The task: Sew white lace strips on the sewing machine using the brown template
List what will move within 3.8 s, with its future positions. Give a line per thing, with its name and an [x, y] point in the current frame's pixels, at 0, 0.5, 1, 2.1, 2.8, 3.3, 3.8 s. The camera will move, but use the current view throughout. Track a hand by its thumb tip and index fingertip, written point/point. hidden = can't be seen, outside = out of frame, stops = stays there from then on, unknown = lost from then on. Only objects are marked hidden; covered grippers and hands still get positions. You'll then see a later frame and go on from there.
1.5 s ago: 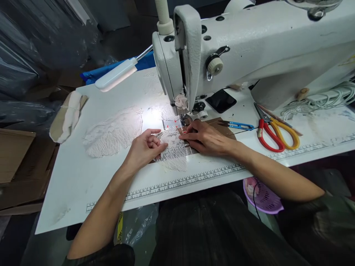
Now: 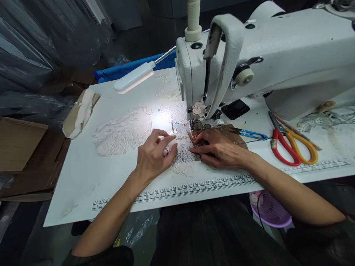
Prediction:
white lace piece: [183, 154] [183, 152] [186, 150] [188, 149] [188, 148] [190, 147] [191, 145]
left hand: [178, 146]/[177, 139] [191, 159]/[192, 147] [191, 160]/[191, 145] [189, 141]/[191, 132] [188, 141]/[192, 132] [190, 145]/[193, 138] [190, 138]/[193, 128]
right hand: [200, 156]/[189, 155] [200, 156]/[189, 154] [199, 157]/[190, 154] [199, 149]/[191, 146] [200, 148]/[191, 145] [201, 147]/[192, 144] [200, 140]/[190, 137]

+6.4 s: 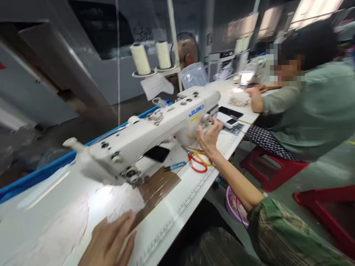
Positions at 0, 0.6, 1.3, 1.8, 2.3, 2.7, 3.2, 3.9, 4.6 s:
white lace piece: [125, 202] [129, 198] [129, 203] [130, 198] [131, 197] [129, 194] [127, 193] [124, 190] [120, 187]
left hand: [128, 230]/[139, 214] [135, 211]/[137, 211] [128, 205]/[130, 204] [138, 211]/[142, 210] [138, 210]/[141, 211] [141, 214]/[142, 211] [139, 211]/[141, 205] [138, 206]/[140, 197] [140, 202]/[138, 190]
right hand: [199, 126]/[211, 118] [150, 186]/[146, 189] [147, 199]/[139, 199] [149, 193]/[142, 194] [150, 194]/[140, 197] [150, 197]/[142, 201] [148, 195]/[141, 196] [147, 194]/[139, 193] [144, 182]/[149, 188]

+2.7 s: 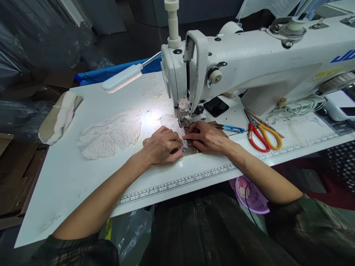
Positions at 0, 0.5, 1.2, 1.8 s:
white lace piece: [175, 129] [172, 126] [170, 122] [167, 117]
left hand: [184, 150]/[182, 148] [181, 147]/[182, 143] [181, 142]/[182, 135] [182, 140]/[181, 129]
right hand: [192, 141]/[183, 140] [190, 138]/[182, 135] [190, 137]/[181, 132] [192, 125]/[191, 132]

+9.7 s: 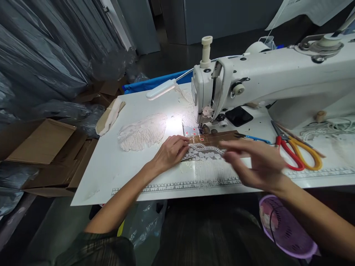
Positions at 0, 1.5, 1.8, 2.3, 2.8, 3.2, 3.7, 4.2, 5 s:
white lace piece: [203, 152] [192, 155] [191, 148] [189, 148] [190, 150] [190, 149] [190, 149] [189, 150] [194, 150]
left hand: [191, 150]/[189, 151] [187, 153]/[185, 145] [187, 147]/[182, 137] [185, 146]/[180, 136] [188, 149]/[183, 138] [186, 149]/[178, 133] [185, 148]/[179, 134] [185, 148]/[179, 134] [192, 145]/[193, 141]

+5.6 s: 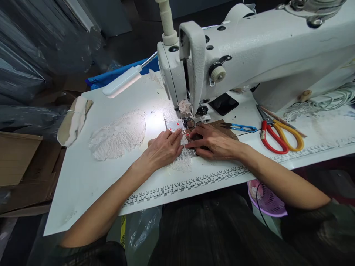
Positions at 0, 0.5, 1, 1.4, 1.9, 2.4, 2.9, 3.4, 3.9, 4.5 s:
white lace piece: [182, 151] [183, 146] [183, 145] [184, 146] [184, 145] [186, 143] [177, 134] [179, 134] [181, 137] [181, 134]
left hand: [184, 147]/[185, 139] [183, 140]/[185, 131] [184, 140]/[186, 131] [183, 140]/[187, 136] [185, 143]/[186, 135] [185, 137]/[185, 128] [173, 121]/[176, 118] [182, 146]/[180, 146] [185, 143]/[183, 139] [183, 144]/[184, 145]
right hand: [194, 151]/[185, 150] [195, 144]/[185, 143] [195, 143]/[186, 143] [194, 142]/[186, 142] [194, 142]/[186, 139] [194, 137]/[185, 134] [197, 137]/[187, 131] [206, 139]/[196, 135] [187, 140]/[188, 140] [195, 150]/[184, 151]

